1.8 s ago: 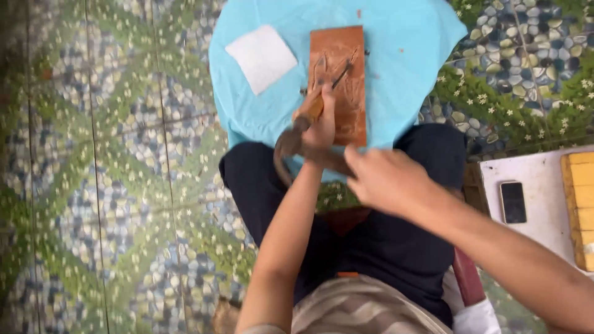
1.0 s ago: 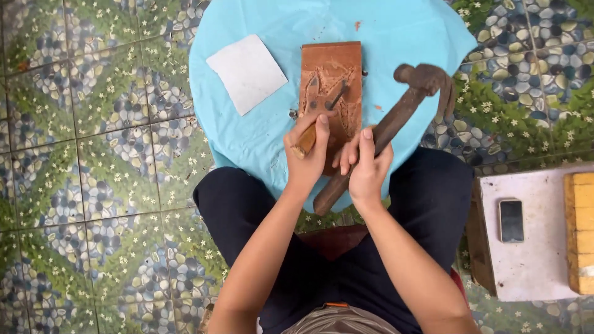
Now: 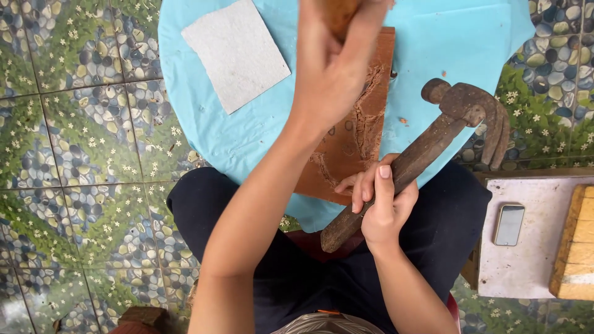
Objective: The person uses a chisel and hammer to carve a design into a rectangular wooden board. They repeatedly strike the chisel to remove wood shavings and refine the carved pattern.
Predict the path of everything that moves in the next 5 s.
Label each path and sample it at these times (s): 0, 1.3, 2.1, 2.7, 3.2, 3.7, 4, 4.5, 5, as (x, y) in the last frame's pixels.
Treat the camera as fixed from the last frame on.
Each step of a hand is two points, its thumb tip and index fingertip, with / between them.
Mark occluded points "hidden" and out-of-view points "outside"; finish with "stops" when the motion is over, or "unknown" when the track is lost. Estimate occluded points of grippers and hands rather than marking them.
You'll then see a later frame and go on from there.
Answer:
claw hammer with dark wooden handle: (427, 148) (429, 149) (394, 211) (378, 258) (383, 235) (406, 150) (411, 136) (416, 133) (418, 133)
wooden-handled chisel: (342, 28) (340, 89) (338, 109) (338, 118) (348, 111) (336, 116) (333, 99) (321, 83) (308, 74)
left hand: outside/(363, 10) (368, 53)/(343, 98) (376, 95)/(342, 112) (372, 100)/(342, 116) (387, 96)/(346, 110) (375, 100)/(339, 114) (376, 71)/(337, 99) (349, 48)/(334, 89) (332, 41)/(319, 82)
right hand: (383, 165)/(377, 180) (387, 165)/(377, 181) (359, 237)/(374, 258) (337, 275)/(368, 314) (344, 252)/(377, 294) (373, 155)/(359, 176) (374, 150)/(363, 178) stops

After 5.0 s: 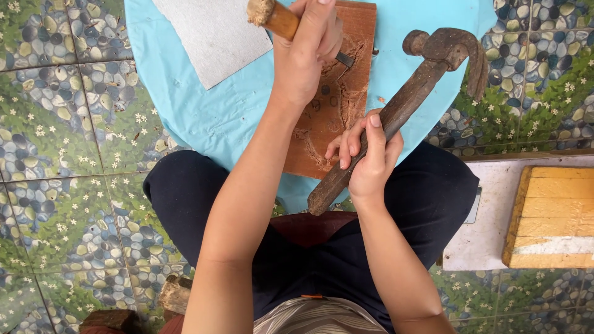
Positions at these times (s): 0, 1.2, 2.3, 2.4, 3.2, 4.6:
claw hammer with dark wooden handle: (410, 97) (406, 98) outside (372, 185) (420, 202) (391, 120)
wooden-handled chisel: (304, 35) (317, 39) (325, 86) (347, 74) (327, 85) (282, 35)
left hand: outside/(313, 46) outside/(330, 46) (355, 60)/(350, 93) (378, 68)/(387, 68) (361, 62)/(349, 89) outside/(282, 41)
right hand: (372, 115)/(358, 145) (372, 113)/(359, 141) outside (325, 210)/(353, 256) (348, 202)/(355, 206) (364, 121)/(352, 142)

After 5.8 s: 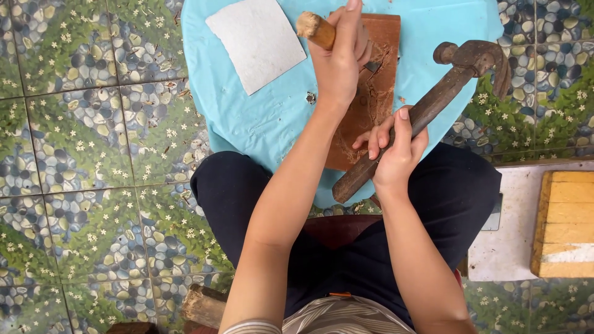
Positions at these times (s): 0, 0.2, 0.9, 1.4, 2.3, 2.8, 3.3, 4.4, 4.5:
claw hammer with dark wooden handle: (432, 102) (431, 102) (440, 170) (429, 189) (420, 115) (429, 106) (431, 104) (391, 140) (333, 168)
wooden-handled chisel: (341, 45) (353, 50) (353, 80) (346, 84) (330, 60) (324, 47) (366, 70) (327, 88) (339, 82)
left hand: (357, 5)/(346, 48) (379, 12)/(365, 58) (380, 47)/(358, 83) (374, 55)/(349, 84) (338, 29)/(333, 34) (322, 11)/(324, 45) (385, 34)/(365, 72) (327, 56)/(328, 87) (328, 56)/(346, 89)
right hand: (403, 109)/(389, 133) (403, 109)/(392, 125) (386, 193)/(399, 231) (375, 218)/(392, 250) (390, 119)/(382, 143) (393, 116)/(385, 137) (394, 116)/(386, 138) (361, 166)/(371, 181) (334, 201)/(347, 192)

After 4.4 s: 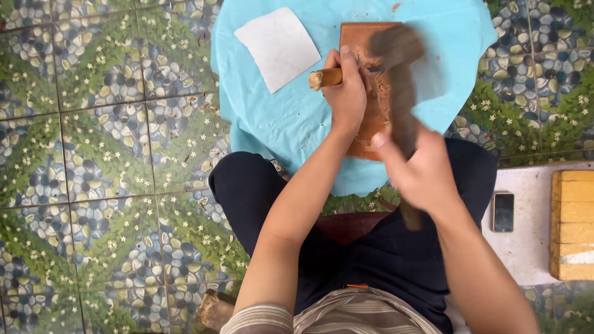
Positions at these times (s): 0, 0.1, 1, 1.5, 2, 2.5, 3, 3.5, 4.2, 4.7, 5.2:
claw hammer with dark wooden handle: (403, 111) (353, 139) (328, 127) (321, 136) (439, 96) (439, 86) (438, 81) (435, 88) (432, 85) (433, 88) (436, 89)
wooden-handled chisel: (345, 75) (355, 71) (352, 75) (347, 77) (358, 66) (344, 73) (348, 75) (344, 67) (341, 66) (341, 67) (371, 53)
left hand: (345, 48)/(346, 74) (345, 49)/(361, 77) (349, 47)/(354, 74) (347, 52)/(354, 77) (349, 48)/(327, 30) (351, 79)/(327, 81) (344, 77)/(320, 85) (351, 70)/(330, 77) (345, 69)/(319, 76) (351, 68)/(325, 78) (379, 51)/(372, 41)
right hand: (377, 136)/(387, 151) (355, 168)/(366, 161) (339, 159)/(344, 151) (330, 165)/(340, 155) (411, 102)/(400, 115) (408, 102)/(400, 109) (408, 97)/(397, 106) (408, 101)/(402, 104) (403, 100)/(397, 105) (404, 97)/(398, 111) (407, 99)/(403, 111)

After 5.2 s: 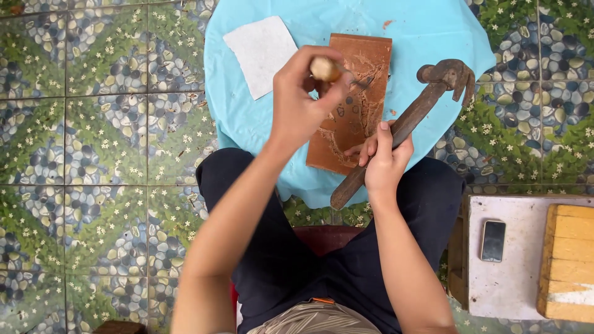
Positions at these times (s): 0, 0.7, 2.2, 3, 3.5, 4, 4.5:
claw hammer with dark wooden handle: (413, 116) (414, 116) (294, 163) (352, 146) (416, 119) stops
wooden-handled chisel: (340, 76) (341, 78) (326, 103) (320, 104) (328, 93) (324, 82) (326, 82)
left hand: (348, 75)/(341, 64) (353, 72)/(347, 72) (313, 76)/(334, 109) (318, 77)/(334, 94) (324, 83)/(327, 91) (310, 69)/(326, 76) (310, 66)/(325, 79)
right hand: (383, 123)/(379, 135) (384, 123)/(380, 134) (318, 192)/(326, 185) (336, 162)/(341, 187) (385, 126)/(378, 130) stops

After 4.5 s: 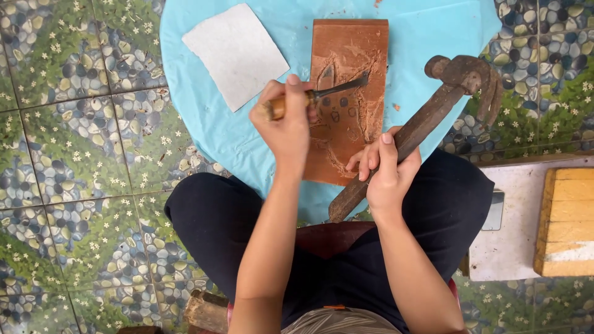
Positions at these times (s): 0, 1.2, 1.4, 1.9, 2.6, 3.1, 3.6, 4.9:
claw hammer with dark wooden handle: (424, 122) (288, 240) (290, 233) (289, 238) (300, 225) (408, 172) (422, 127) (423, 126)
wooden-handled chisel: (314, 96) (323, 113) (325, 113) (326, 115) (327, 113) (319, 106) (315, 100) (334, 119)
left hand: (292, 81)/(312, 91) (311, 94)/(334, 105) (314, 94)/(336, 103) (316, 98)/(338, 106) (316, 98)/(312, 82) (315, 97)/(285, 94) (307, 94)/(300, 99) (343, 110)/(343, 107)
right hand: (388, 135)/(379, 139) (320, 265)/(324, 239) (326, 259)/(326, 239) (326, 265)/(327, 233) (324, 256)/(335, 248) (375, 189)/(376, 205) (386, 130)/(381, 137) (386, 133)/(380, 142)

